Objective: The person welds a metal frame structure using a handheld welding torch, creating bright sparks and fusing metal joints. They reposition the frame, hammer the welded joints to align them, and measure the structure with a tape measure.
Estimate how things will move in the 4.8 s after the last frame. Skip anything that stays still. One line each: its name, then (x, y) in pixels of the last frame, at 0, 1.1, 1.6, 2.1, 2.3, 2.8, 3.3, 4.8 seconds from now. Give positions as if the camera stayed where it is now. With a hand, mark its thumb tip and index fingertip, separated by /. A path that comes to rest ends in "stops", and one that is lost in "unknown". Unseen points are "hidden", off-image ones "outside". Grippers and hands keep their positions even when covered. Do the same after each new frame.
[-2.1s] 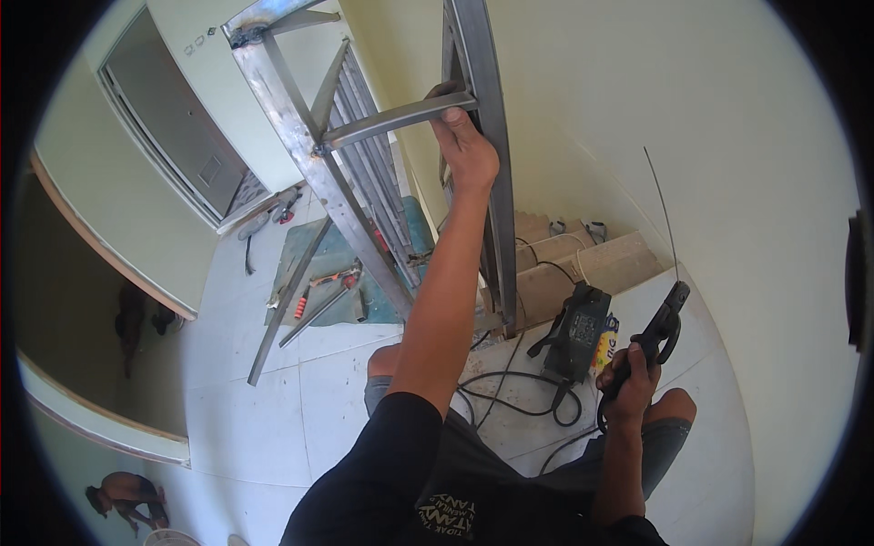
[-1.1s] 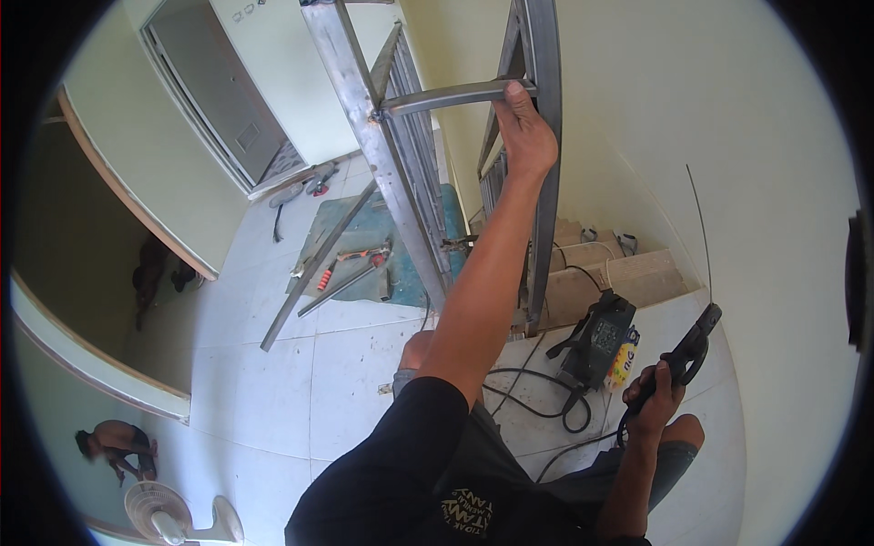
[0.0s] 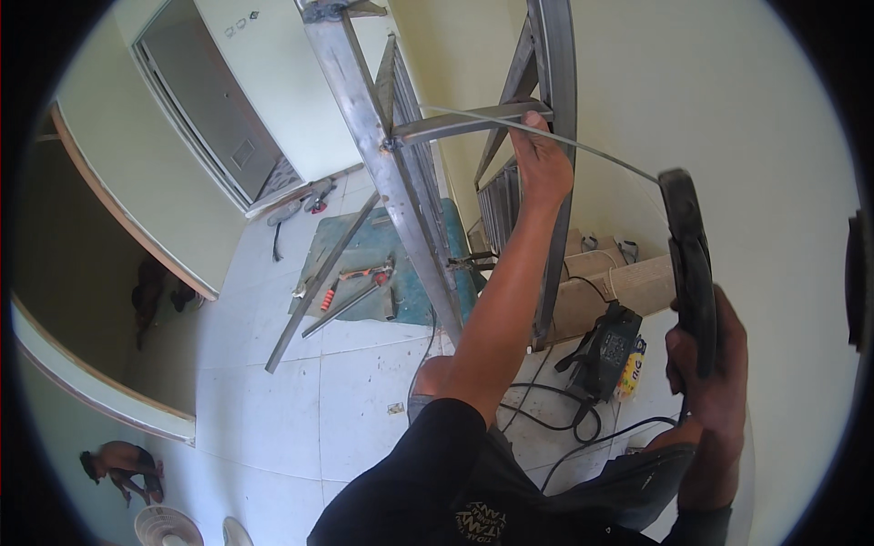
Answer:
black welding electrode holder: (691, 266) (670, 101) (661, 82) (671, 93) (661, 89) (660, 97) (663, 107) (656, 112)
right hand: (672, 331)/(679, 311) (718, 177)/(717, 135) (712, 165)/(707, 129) (720, 173)/(723, 126) (714, 175)/(711, 129) (712, 185)/(710, 138) (709, 193)/(714, 147) (701, 200)/(703, 160)

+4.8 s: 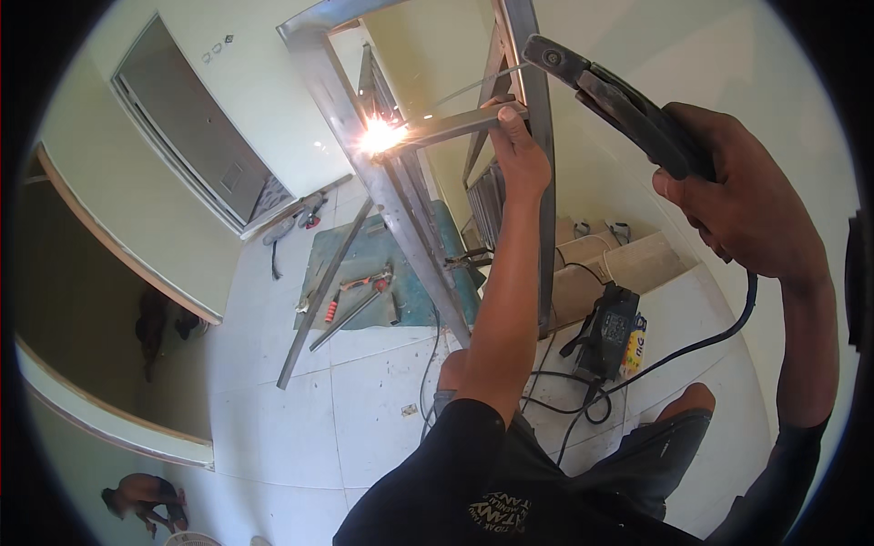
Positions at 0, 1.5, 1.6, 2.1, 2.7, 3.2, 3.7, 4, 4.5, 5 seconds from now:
black welding electrode holder: (619, 102) (617, 108) (618, 109) (613, 110) (611, 113) (634, 136) (617, 137) (613, 135) (609, 136) (656, 129)
right hand: (667, 178)/(668, 140) (662, 185)/(670, 124) (665, 186)/(670, 125) (659, 185)/(668, 123) (661, 188)/(662, 152) (677, 203)/(683, 186) (667, 205)/(675, 198) (664, 203)/(672, 198) (655, 203)/(663, 198) (670, 208)/(675, 188)

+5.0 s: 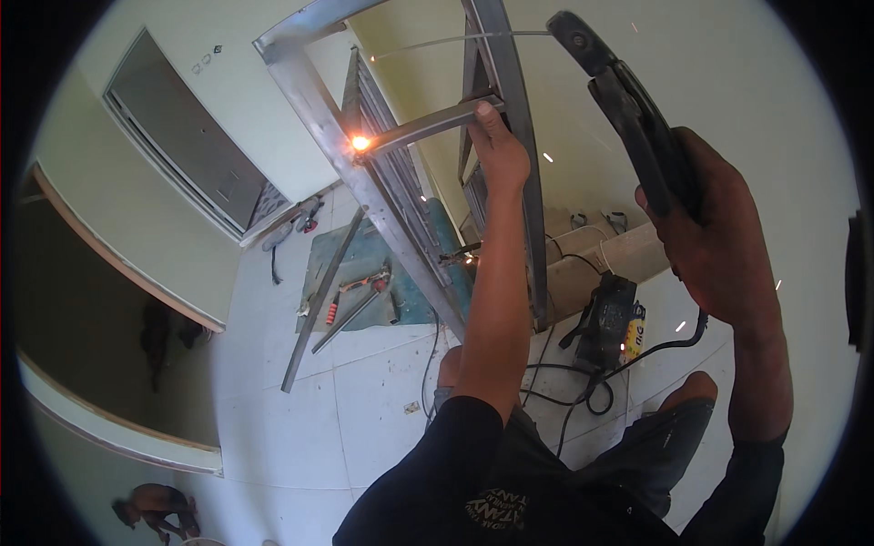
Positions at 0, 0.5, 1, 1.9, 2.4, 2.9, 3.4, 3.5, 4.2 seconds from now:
black welding electrode holder: (631, 112) (703, 201) (755, 287) (828, 278) (745, 397) (713, 421) (718, 426) (717, 425) hidden
left hand: (481, 105)/(479, 94) (477, 104)/(475, 92) (476, 104)/(477, 93) (469, 99)/(473, 90) (476, 94)/(474, 74) (512, 168)/(473, 155) (547, 241)/(544, 221) (541, 229)/(532, 214) (421, 88)/(443, 96)
right hand: (650, 191)/(655, 171) (685, 271)/(688, 236) (713, 324)/(718, 305) (811, 282)/(803, 271) (727, 409)/(728, 412) (706, 423)/(703, 431) (708, 430)/(712, 431) (706, 436)/(711, 437) (528, 129)/(541, 109)

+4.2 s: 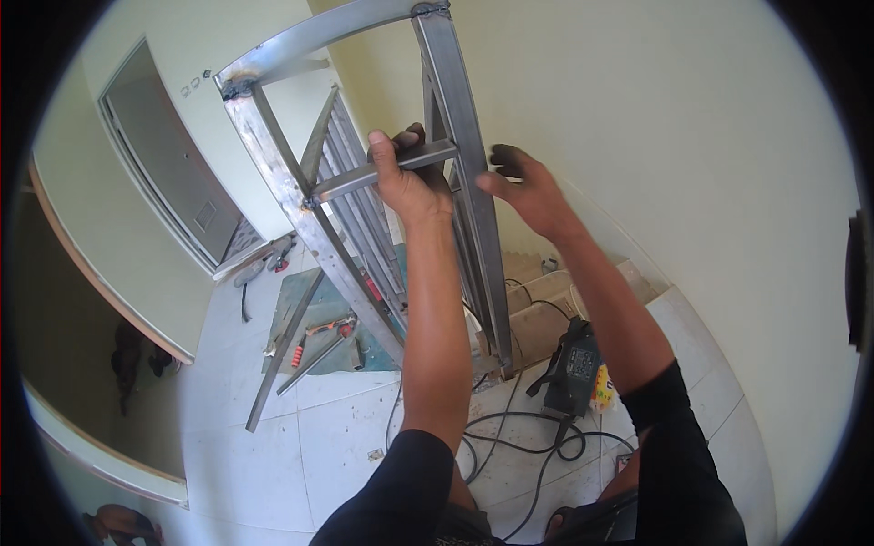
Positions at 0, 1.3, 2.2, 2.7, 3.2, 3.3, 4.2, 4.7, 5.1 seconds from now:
left hand: (370, 136)/(393, 144) (395, 143)/(400, 147) (388, 142)/(399, 145) unknown
right hand: (479, 177)/(496, 155) (439, 158)/(466, 171) (435, 159)/(460, 166) (484, 198)/(526, 180) (643, 481)/(645, 483) (611, 493)/(610, 493) (442, 468)/(440, 457) (433, 478)/(436, 468) (434, 477)/(436, 468)

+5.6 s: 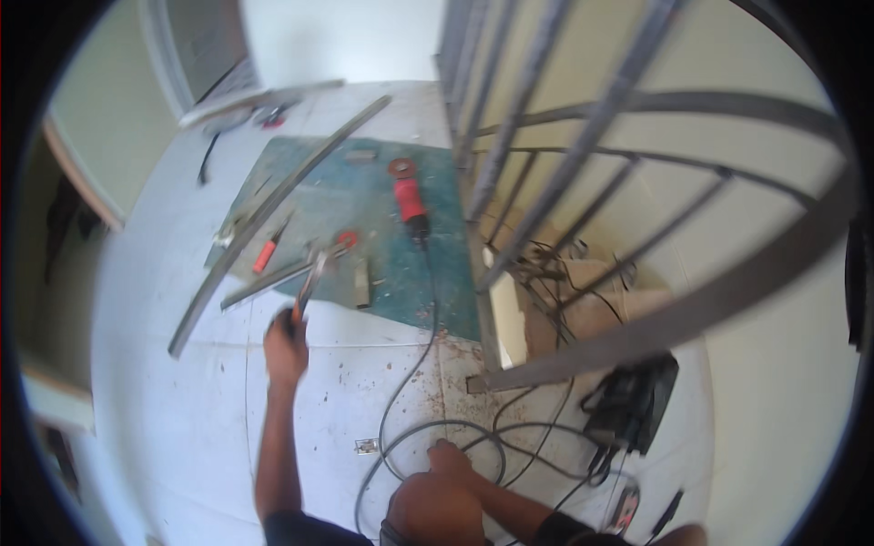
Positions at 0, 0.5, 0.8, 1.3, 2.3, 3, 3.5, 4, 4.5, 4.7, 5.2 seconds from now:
ball-peen hammer: (307, 289) (592, 457) (750, 408) (826, 269) (812, 233) (815, 247) (818, 267) (796, 236) (806, 339) (816, 320) (788, 365)
left hand: (299, 322)/(293, 318) (514, 471)/(491, 462) (760, 434)/(778, 414) unknown
right hand: (430, 474)/(431, 461) (538, 468)/(535, 442) (736, 399)/(730, 390) (834, 292)/(815, 279) (816, 248)/(813, 248) (819, 258)/(816, 252) (820, 274)/(820, 266) (798, 243)/(810, 230) (804, 333)/(798, 330) (817, 323)/(807, 319) (785, 359)/(773, 354)

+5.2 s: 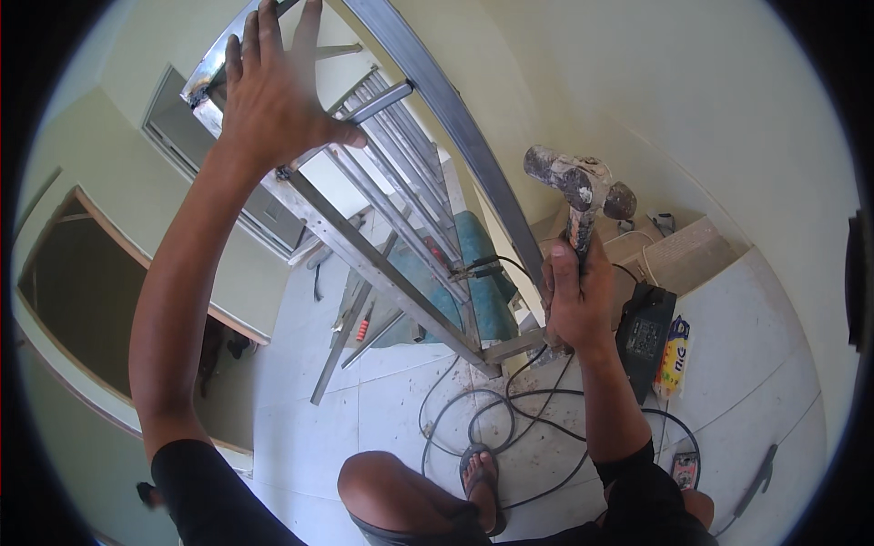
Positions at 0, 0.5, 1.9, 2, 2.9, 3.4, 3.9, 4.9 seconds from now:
ball-peen hammer: (575, 238) (505, 144) (581, 178) (582, 177) (513, 121) (651, 127) (716, 196) (735, 271)
left hand: (356, 125)/outside (360, 111)/(292, 18) (400, 140)/(412, 145) (373, 119)/(391, 123) (375, 101)/(387, 107) (489, 362)/(463, 372) (466, 485)/(440, 475) (436, 431)/(422, 412)
right hand: (572, 234)/(561, 239) (486, 161)/(506, 152) (558, 184)/(570, 177) (555, 182)/(569, 178) (475, 122)/(496, 117) (623, 126)/(623, 142) (711, 159)/(702, 189) (762, 183)/(740, 213)

